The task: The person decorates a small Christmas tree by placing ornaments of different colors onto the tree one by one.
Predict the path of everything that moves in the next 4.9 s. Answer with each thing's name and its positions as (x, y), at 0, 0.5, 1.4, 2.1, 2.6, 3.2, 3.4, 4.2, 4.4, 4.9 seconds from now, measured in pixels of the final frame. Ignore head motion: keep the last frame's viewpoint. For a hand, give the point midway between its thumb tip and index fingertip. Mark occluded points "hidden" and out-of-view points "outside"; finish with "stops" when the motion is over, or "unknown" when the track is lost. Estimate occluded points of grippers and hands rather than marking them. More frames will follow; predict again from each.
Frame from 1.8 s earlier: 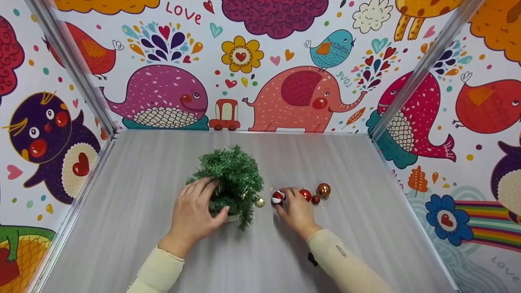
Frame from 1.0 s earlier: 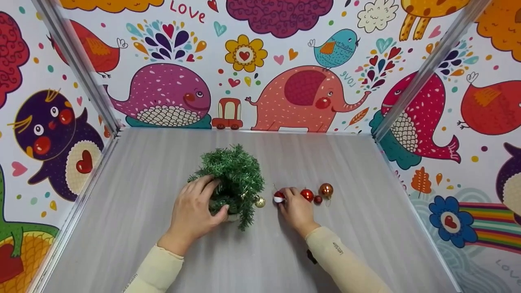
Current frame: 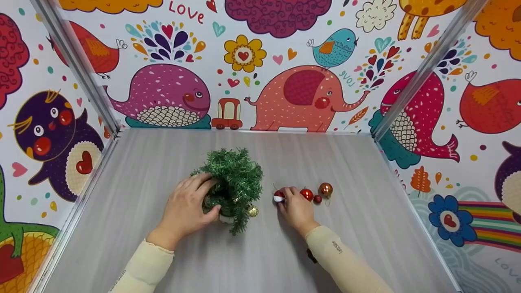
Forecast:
red and white ball ornament: (278, 196) (278, 196) (279, 196) (278, 197) (279, 197) (278, 204) (278, 206) (272, 209) (270, 210) (265, 212)
left hand: (218, 197) (215, 196) (210, 195) (210, 195) (210, 195) (209, 195) (210, 195) (214, 194) (219, 196) (240, 208)
right hand: (280, 201) (280, 201) (280, 201) (280, 201) (280, 200) (279, 210) (279, 212) (275, 214) (274, 214) (268, 217)

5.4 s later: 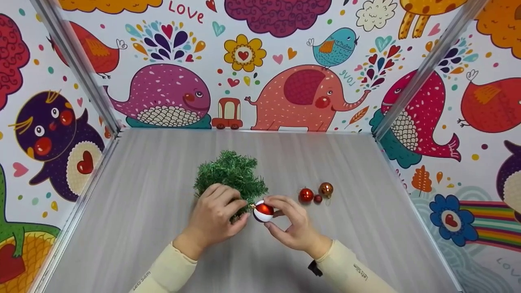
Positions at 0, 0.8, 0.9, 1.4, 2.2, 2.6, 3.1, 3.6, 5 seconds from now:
red and white ball ornament: (263, 212) (262, 214) (262, 214) (258, 216) (249, 220) stops
right hand: (266, 216) (265, 219) (265, 219) (261, 220) (258, 213) (251, 212) (253, 211) (255, 209) (251, 204)

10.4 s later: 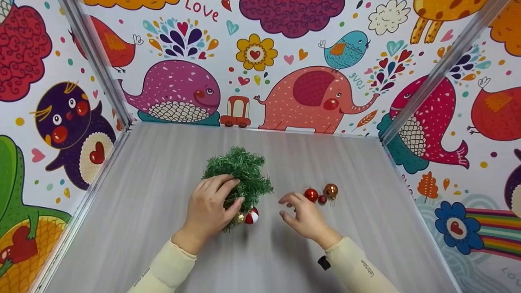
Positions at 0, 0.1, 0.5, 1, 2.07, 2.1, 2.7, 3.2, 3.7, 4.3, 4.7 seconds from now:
red and white ball ornament: (251, 216) (251, 216) (251, 216) (251, 216) (251, 216) (251, 216) (244, 217) (239, 218) (229, 221) (226, 222) (225, 222)
left hand: (240, 193) (240, 193) (241, 194) (241, 194) (241, 194) (241, 193) (235, 194) (230, 195) (222, 194) stops
right hand: (280, 211) (282, 213) (295, 217) (318, 209) (308, 198) stops

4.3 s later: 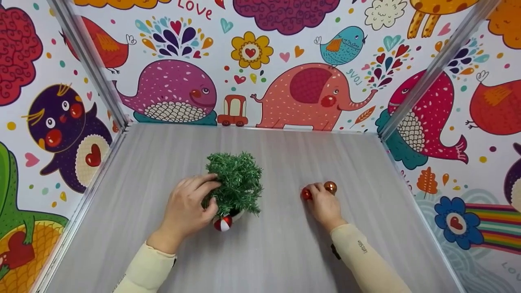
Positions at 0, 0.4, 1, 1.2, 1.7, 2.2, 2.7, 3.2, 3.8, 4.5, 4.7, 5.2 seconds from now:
shiny red ball ornament: (307, 194) (307, 193) (306, 193) (304, 190) (292, 189) (277, 199) (266, 205) (262, 207) (259, 207) (258, 209) (258, 212) (254, 220)
left hand: (216, 195) (215, 195) (213, 195) (214, 194) (214, 195) (214, 195) (215, 195) (225, 200) (239, 206) (239, 206) (236, 204) (239, 208)
right hand: (308, 197) (308, 197) (307, 196) (304, 195) (293, 195) (280, 206) (270, 213) (266, 214) (262, 214) (262, 215) (262, 217) (258, 224)

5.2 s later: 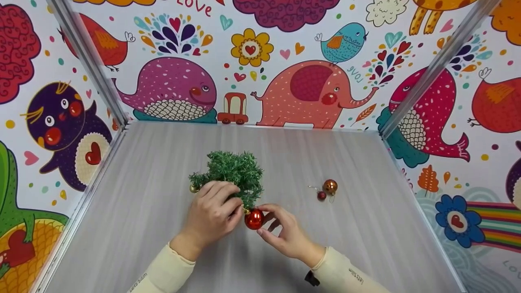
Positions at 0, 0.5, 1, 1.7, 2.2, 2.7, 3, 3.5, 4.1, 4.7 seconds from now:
shiny red ball ornament: (254, 218) (247, 217) (244, 220) stops
right hand: (258, 223) (256, 217) (245, 216) (250, 213) (253, 213) (250, 213) (248, 208) stops

